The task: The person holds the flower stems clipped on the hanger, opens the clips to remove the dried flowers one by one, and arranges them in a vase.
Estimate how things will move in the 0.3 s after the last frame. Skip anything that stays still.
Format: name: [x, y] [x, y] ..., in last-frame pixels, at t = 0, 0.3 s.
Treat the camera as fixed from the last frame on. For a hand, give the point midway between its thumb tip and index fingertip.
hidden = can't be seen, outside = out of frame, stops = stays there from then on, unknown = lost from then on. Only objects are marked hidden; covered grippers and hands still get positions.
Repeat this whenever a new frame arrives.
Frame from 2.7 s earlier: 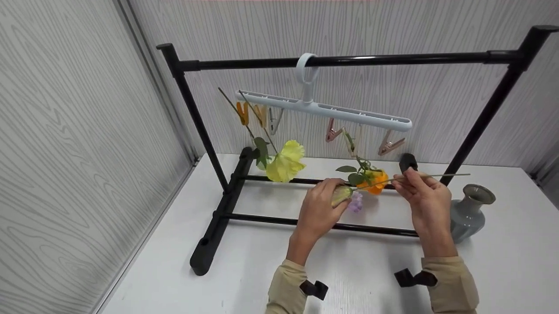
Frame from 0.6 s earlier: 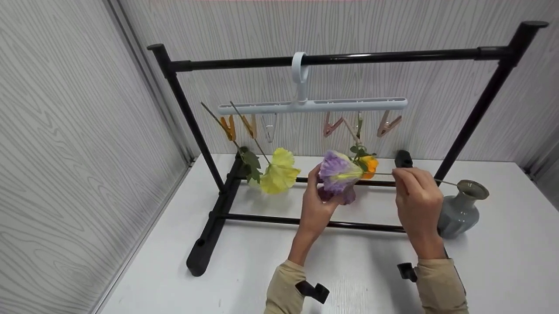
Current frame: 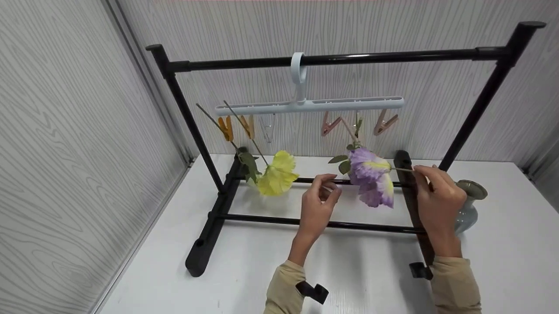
purple flower: [373, 174] [416, 169]
left hand: [336, 178] [325, 177]
right hand: [413, 163] [435, 169]

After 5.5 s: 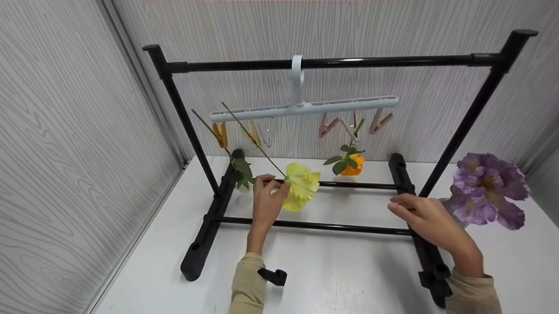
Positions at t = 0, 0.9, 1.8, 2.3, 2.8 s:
yellow flower: [297, 184] [295, 195] [298, 200] [304, 201] [310, 208]
left hand: [284, 184] [281, 180] [287, 182] [293, 185] [298, 188]
right hand: [385, 199] [379, 202] [324, 166] [286, 152] [262, 151]

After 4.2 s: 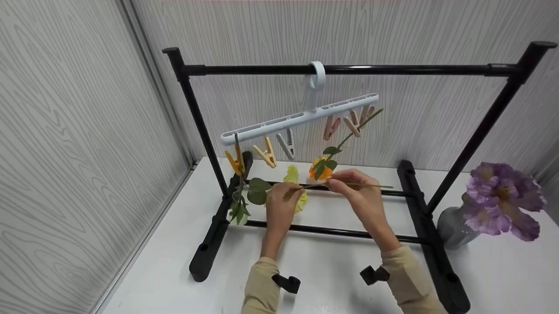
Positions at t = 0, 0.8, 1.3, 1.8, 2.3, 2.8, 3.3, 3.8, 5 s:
yellow flower: [299, 188] [292, 184] [306, 192] [315, 196] [303, 188] [296, 186] [308, 190] [314, 193] [351, 184]
left hand: [301, 184] [301, 188] [321, 196] [332, 200] [318, 193] [310, 191] [322, 196] [331, 198] [272, 173]
right hand: [326, 176] [366, 196] [358, 200] [355, 202] [364, 199] [374, 196] [366, 198] [366, 199] [412, 182]

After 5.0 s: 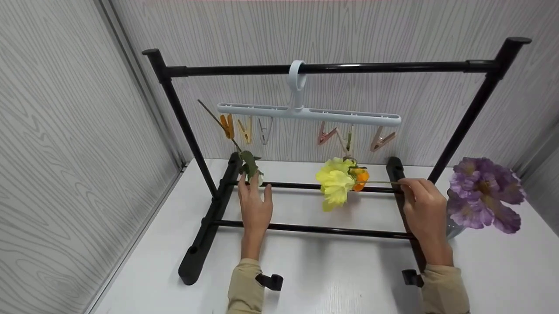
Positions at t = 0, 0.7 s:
yellow flower: [339, 182] [361, 177]
right hand: [398, 179] [417, 173]

